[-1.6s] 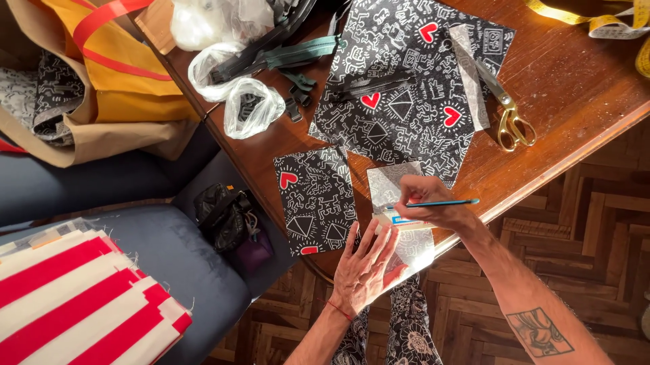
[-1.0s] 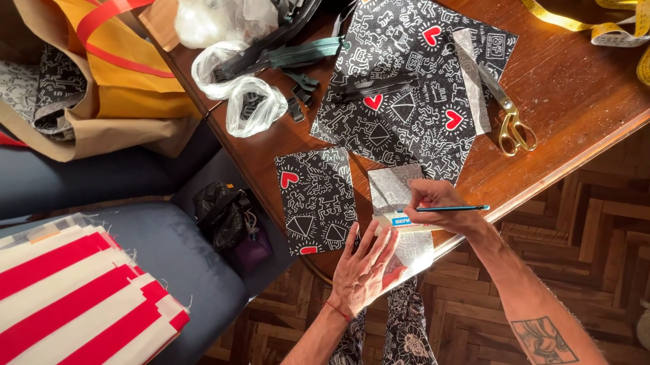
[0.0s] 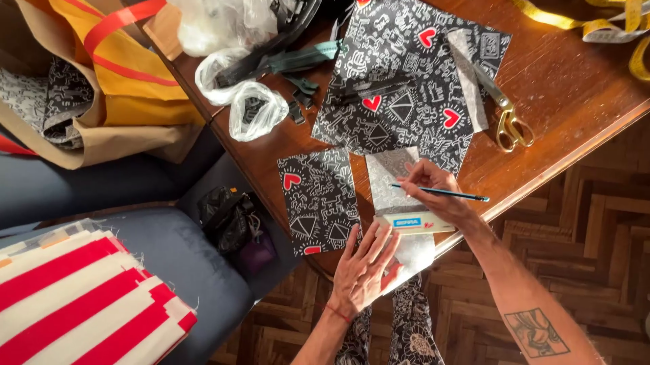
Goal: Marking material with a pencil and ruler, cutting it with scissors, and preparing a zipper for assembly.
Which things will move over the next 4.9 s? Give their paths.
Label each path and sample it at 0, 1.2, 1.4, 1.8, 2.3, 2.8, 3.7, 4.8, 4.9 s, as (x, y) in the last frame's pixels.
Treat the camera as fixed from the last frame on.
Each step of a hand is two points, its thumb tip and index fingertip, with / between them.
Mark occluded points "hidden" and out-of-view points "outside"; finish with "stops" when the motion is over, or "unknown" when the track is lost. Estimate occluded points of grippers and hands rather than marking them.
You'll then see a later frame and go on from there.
blue pencil: (441, 193) (442, 187) (441, 188) (445, 193) (434, 204) (433, 205) (433, 196) (432, 222) (432, 222)
small cream ruler: (414, 222) (414, 216) (413, 215) (412, 215) (403, 218) (403, 218) (416, 232) (402, 234) (403, 234)
right hand: (404, 187)/(410, 185) (403, 183)/(411, 180) (403, 183)/(411, 180) (401, 193)/(407, 186) (397, 207)/(410, 207) (394, 205)/(410, 208) (394, 198)/(409, 198) (396, 223)/(410, 223) (396, 223)/(411, 222)

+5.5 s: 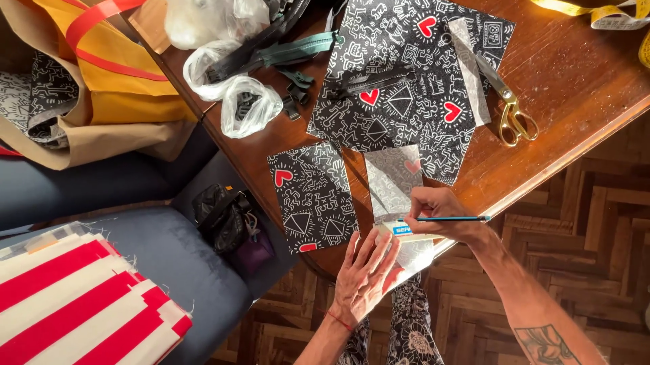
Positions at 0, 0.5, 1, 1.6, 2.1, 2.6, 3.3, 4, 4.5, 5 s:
blue pencil: (447, 219) (447, 218) (443, 209) (443, 206) (443, 207) (450, 188) (401, 188) (411, 256) (427, 229) (422, 234)
small cream ruler: (407, 231) (408, 231) (397, 261) (370, 190) (369, 190) (370, 188) (369, 189) (370, 192) (369, 218) (371, 226)
small black patterned fabric piece: (313, 198) (313, 198) (313, 195) (287, 170) stops
left hand: (403, 265)/(399, 240) (403, 264)/(399, 240) (403, 270)/(384, 247) (367, 224)/(369, 177) (370, 229)/(374, 171) (368, 228)/(373, 168) (370, 229)/(374, 168) (372, 228)/(372, 173) (374, 256)/(372, 201) (378, 266)/(374, 209)
right hand: (404, 220)/(423, 219) (405, 218)/(423, 218) (405, 207)/(418, 210) (404, 210)/(411, 207) (400, 211)/(408, 205) (399, 181)/(407, 177) (384, 167)/(392, 172) (391, 232)/(399, 239) (398, 209)/(402, 209) (392, 221)/(396, 218)

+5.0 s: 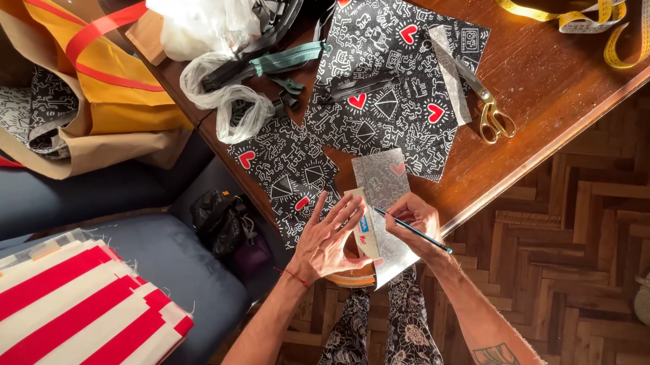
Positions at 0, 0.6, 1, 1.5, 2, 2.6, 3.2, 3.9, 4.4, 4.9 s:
blue pencil: (412, 229) (411, 232) (416, 251) (416, 241) (406, 267) (431, 213) (431, 214) (433, 213) (433, 199) (400, 181)
small cream ruler: (364, 224) (365, 225) (364, 226) (364, 226) (364, 227) (355, 220) (363, 194) stops
left hand: (372, 262)/(366, 208) (372, 263)/(367, 210) (370, 263)/(367, 209) (370, 264)/(367, 211) (370, 263)/(365, 214) (362, 257)/(355, 203) (369, 230)/(365, 175) stops
right hand: (383, 218)/(387, 215) (381, 217)/(387, 216) (387, 240)/(390, 240) (385, 229)/(392, 228) (386, 248)/(392, 255) (404, 201)/(405, 196) (403, 203)/(403, 198) (405, 201)/(403, 197) (402, 189)/(400, 188) (377, 165)/(384, 167)

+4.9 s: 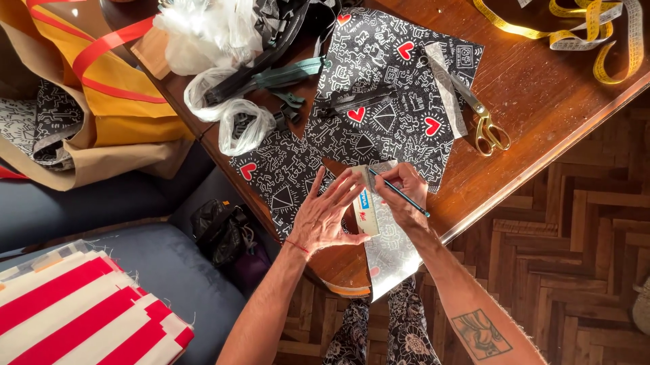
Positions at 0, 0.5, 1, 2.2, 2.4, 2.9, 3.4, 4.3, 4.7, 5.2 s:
blue pencil: (399, 193) (394, 200) (404, 257) (416, 251) (415, 251) (420, 264) (422, 263) (430, 123) stops
small cream ruler: (365, 203) (366, 201) (364, 204) (372, 233) (371, 234) (370, 234) (370, 238) (305, 147) stops
wide pale fabric strip: (388, 231) (388, 231) (388, 231) (388, 231) (388, 231) (388, 231) (388, 231) (388, 231) (396, 223) (329, 170)
left hand: (368, 239)/(367, 184) (369, 241)/(366, 184) (370, 240)/(364, 186) (378, 272)/(373, 221) (379, 272)/(373, 221) (379, 273)/(373, 222) (376, 272)/(370, 222) (358, 208)/(358, 173) (371, 198)/(358, 190) (313, 204)/(312, 206)
right hand: (377, 177)/(383, 180) (376, 180)/(383, 183) (383, 236)/(391, 240) (387, 233)/(394, 234) (387, 233)/(395, 234) (388, 249)/(398, 252) (391, 251)/(399, 253) (467, 159)/(472, 147) (478, 137)/(482, 131) (472, 145)/(479, 124)

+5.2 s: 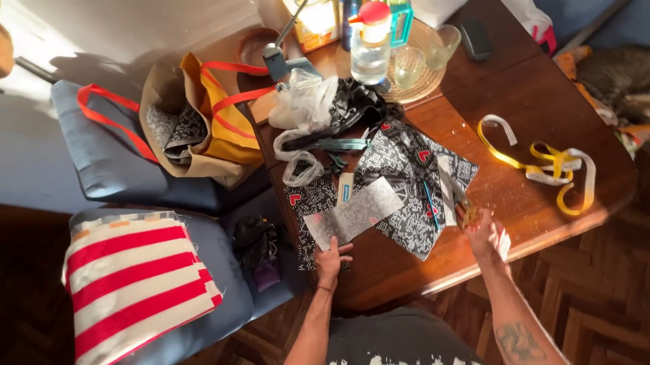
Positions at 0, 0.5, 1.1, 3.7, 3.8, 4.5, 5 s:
gold-handled scissors: (465, 206) (478, 255) (400, 358) hidden hidden hidden (317, 263)
wide pale fabric strip: (353, 213) (368, 213) (340, 221) (338, 238) (337, 238) (340, 236) (341, 232)
left hand: (335, 235)/(333, 237) (346, 236)/(349, 248) (237, 319)/(241, 316) (327, 249)/(336, 239) (327, 249)/(336, 239) (328, 252)/(328, 251) (327, 252)/(324, 251)
right hand: (465, 228)/(473, 214) (472, 259)/(473, 258) outside/(394, 350) unknown

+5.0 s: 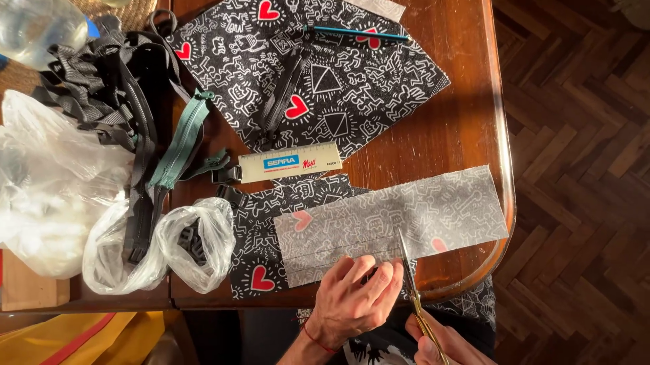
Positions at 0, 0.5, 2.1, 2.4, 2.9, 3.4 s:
wide pale fabric strip: (392, 224) (388, 226) (391, 243) (390, 249) (385, 250) (385, 251)
left hand: (399, 262)/(394, 269) (397, 263)/(395, 268) (397, 290)/(400, 284) (406, 290)/(405, 283) (400, 286)/(401, 274) (398, 283)/(402, 278)
right hand: (419, 336)/(423, 349) (418, 341)/(424, 349) (428, 333)/(414, 335) (417, 328)/(391, 291) unknown

